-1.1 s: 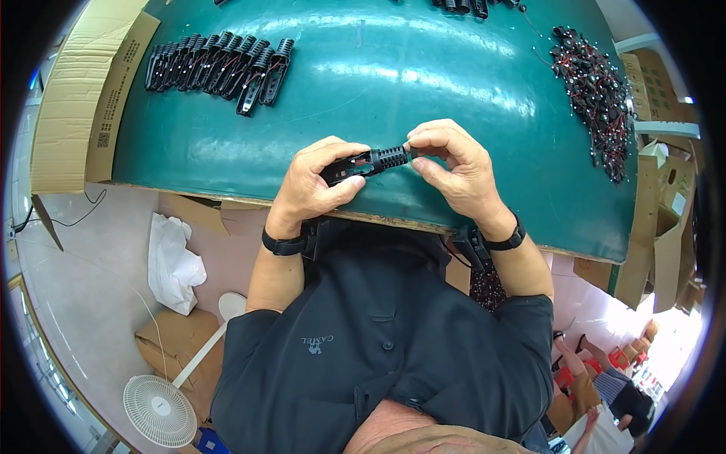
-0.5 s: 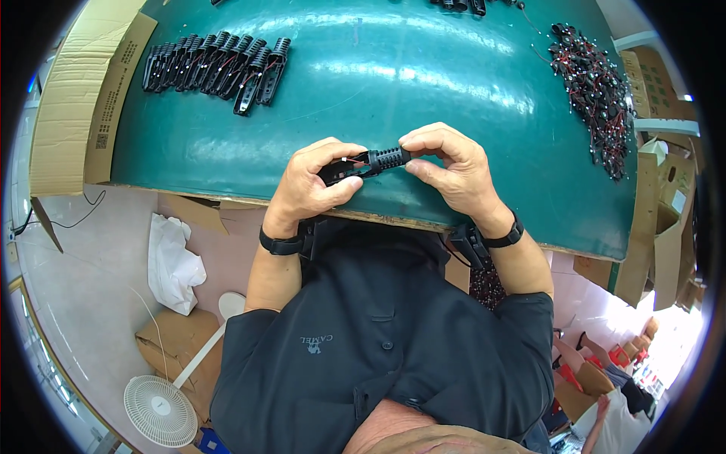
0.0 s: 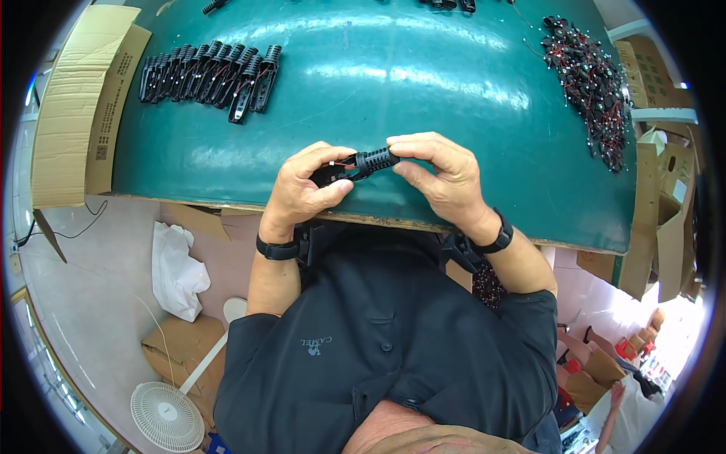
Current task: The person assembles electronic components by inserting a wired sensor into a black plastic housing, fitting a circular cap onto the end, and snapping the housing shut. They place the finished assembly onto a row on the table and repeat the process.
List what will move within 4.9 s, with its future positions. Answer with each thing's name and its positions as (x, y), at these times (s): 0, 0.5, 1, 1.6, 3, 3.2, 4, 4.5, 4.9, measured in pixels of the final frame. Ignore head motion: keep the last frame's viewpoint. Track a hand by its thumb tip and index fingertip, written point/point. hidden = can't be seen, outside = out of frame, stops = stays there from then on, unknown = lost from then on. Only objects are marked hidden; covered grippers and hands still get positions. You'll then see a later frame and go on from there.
black plastic housing with wired sensor: (354, 166) (347, 165) (341, 157) (362, 130) (162, 116) (164, 114) (166, 111) (161, 124) (170, 119)
left hand: (348, 185)/(352, 154) (348, 183)/(346, 153) (332, 176)/(329, 144) (320, 143)/(327, 122) (181, 118)/(166, 119) (185, 115)/(169, 117) (193, 111)/(176, 117) (186, 129)/(174, 128) (188, 127)/(178, 117)
right hand: (396, 172)/(390, 151) (385, 187)/(385, 144) (396, 188)/(402, 144) (406, 201)/(403, 181) (405, 191)/(400, 179) (303, 148)/(281, 122) (235, 91)/(217, 81) (282, 144)/(260, 124) (386, 155)/(372, 129)

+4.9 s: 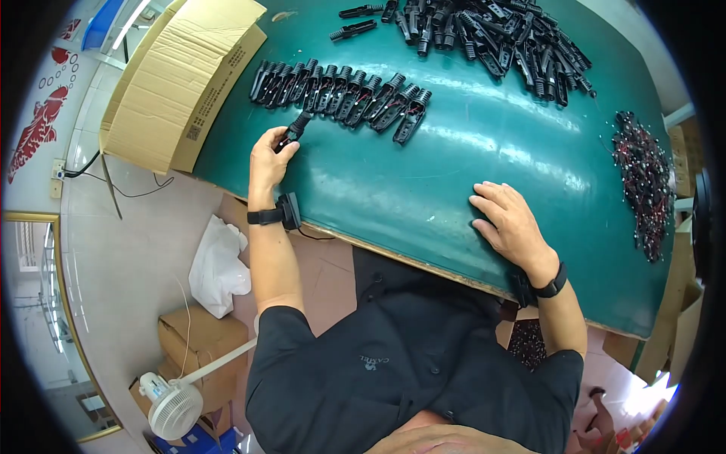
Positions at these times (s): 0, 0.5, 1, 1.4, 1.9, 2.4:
black plastic housing: hidden hidden hidden hidden (556, 85) (488, 177)
left hand: (296, 144)/(286, 130) (289, 141)/(280, 128) (286, 142)/(275, 132) (288, 143)/(264, 125) (405, 202)/(400, 176) (457, 203)/(453, 180)
right hand: (479, 223)/(474, 198) (503, 231)/(501, 208) unknown

